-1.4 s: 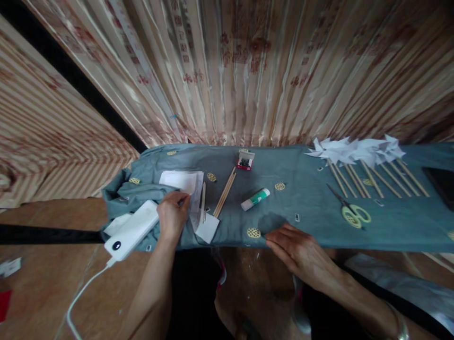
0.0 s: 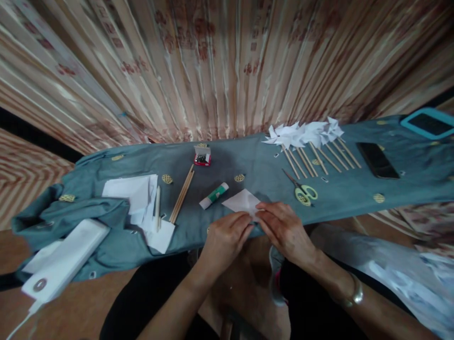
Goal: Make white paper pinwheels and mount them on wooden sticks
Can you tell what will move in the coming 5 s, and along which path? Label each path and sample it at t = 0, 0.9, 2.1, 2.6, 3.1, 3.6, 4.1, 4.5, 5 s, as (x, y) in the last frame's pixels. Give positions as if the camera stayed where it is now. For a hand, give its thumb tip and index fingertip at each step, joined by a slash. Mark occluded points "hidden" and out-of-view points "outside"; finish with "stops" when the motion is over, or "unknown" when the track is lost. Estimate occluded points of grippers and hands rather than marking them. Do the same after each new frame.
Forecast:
white paper square: (243, 204) (244, 204) (247, 205) (246, 206) (246, 208) (246, 205) (249, 214) (257, 208) (252, 216)
left hand: (251, 225)/(253, 220) (251, 239)/(258, 219) (245, 238)/(250, 217) (234, 243)/(238, 220) (234, 244)/(239, 222) (238, 233)/(238, 208) (241, 222)/(247, 213) (245, 217)/(253, 212) (238, 221)/(246, 216)
right hand: (260, 220)/(254, 216) (256, 202)/(256, 206) (260, 209)/(260, 198) (274, 211)/(265, 202) (257, 208)/(257, 205) (260, 209)/(259, 210) (255, 223)/(255, 224) (272, 206)/(265, 204) (266, 222)/(257, 217)

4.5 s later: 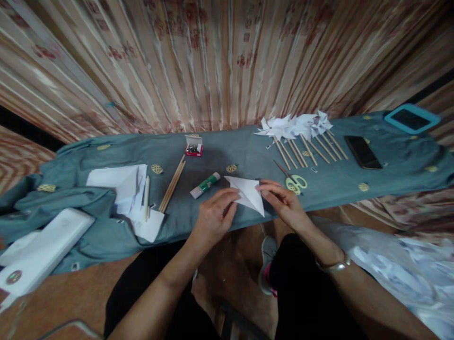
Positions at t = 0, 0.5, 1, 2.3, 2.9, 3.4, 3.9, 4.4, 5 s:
white paper square: (246, 193) (242, 202) (239, 197) (237, 194) (237, 195) (237, 197) (237, 196) (237, 196) (242, 181)
left hand: (234, 203)/(242, 198) (229, 209)/(236, 204) (234, 207)/(235, 206) (242, 223)/(244, 203) (239, 224)/(241, 204) (221, 226)/(224, 207) (220, 221)/(221, 205) (230, 202)/(223, 184) (237, 181)/(232, 191)
right hand: (262, 194)/(256, 192) (256, 209)/(247, 206) (253, 202)/(248, 203) (249, 194)/(247, 190) (249, 200)/(245, 190) (258, 200)/(251, 189) (256, 195)/(251, 187) (251, 195)/(248, 195) (282, 179)/(279, 170)

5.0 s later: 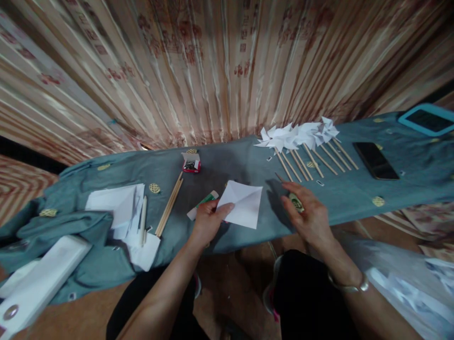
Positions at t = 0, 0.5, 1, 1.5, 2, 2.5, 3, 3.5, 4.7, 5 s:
white paper square: (240, 204) (237, 191) (209, 174) (215, 179) (218, 178) (220, 180) (221, 180) (223, 181) (226, 185) (226, 185)
green-handled scissors: (292, 195) (290, 191) (258, 193) (250, 217) stops
left hand: (235, 205)/(231, 214) (231, 195)/(229, 198) (203, 180)/(204, 180) (210, 184)/(209, 183) (213, 183)/(213, 185) (215, 185)/(215, 185) (217, 185)/(217, 187) (217, 186)/(217, 186) (220, 189)/(220, 192) (221, 190)/(221, 191)
right hand: (284, 200)/(280, 189) (297, 202)/(297, 195) (264, 199)/(254, 196) (255, 231)/(239, 217) (253, 237)/(240, 219) (251, 235)/(240, 220) (252, 236)/(239, 221) (250, 236)/(239, 221) stops

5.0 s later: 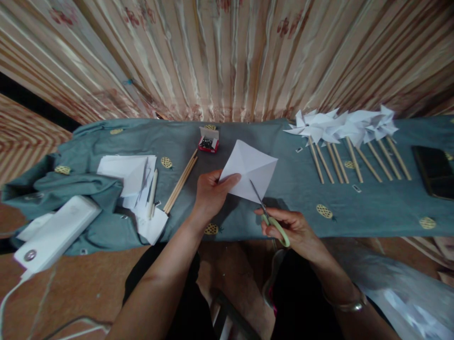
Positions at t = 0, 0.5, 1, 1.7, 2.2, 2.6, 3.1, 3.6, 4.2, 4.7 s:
white paper square: (248, 171) (250, 173) (251, 173) (250, 173) (249, 173) (249, 172) (250, 173) (243, 167) (281, 215) (281, 202)
green-handled scissors: (266, 212) (266, 212) (266, 212) (266, 211) (266, 212) (265, 211) (266, 211) (277, 219) (321, 194) (315, 190)
right hand: (263, 231)/(256, 214) (263, 230)/(255, 213) (263, 229)/(255, 214) (262, 230)/(255, 214) (262, 230)/(255, 215) (262, 230)/(256, 215) (262, 232)/(255, 215) (285, 244)/(267, 225) (310, 209)/(303, 190) (297, 201)/(299, 189)

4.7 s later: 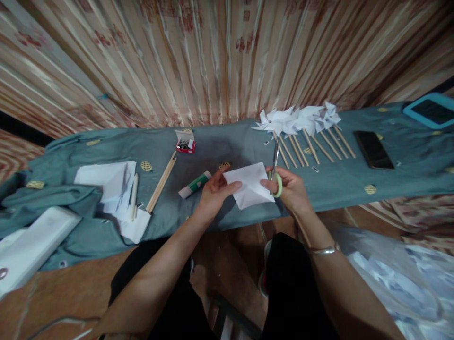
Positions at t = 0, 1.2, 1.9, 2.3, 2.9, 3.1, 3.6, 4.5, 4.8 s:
white paper square: (249, 185) (228, 169) (208, 155) (212, 156) (216, 158) stops
green-handled scissors: (274, 171) (253, 169) (238, 199) stops
left hand: (242, 183)/(238, 173) (232, 176)/(226, 174) (215, 163)/(211, 159) (220, 164)/(214, 161) (222, 168)/(217, 166) (222, 168)/(217, 166) (221, 168)/(216, 166) (221, 168)/(215, 166) (222, 170)/(217, 170)
right hand: (260, 182)/(264, 174) (238, 176)/(243, 174) (236, 211)/(229, 204) stops

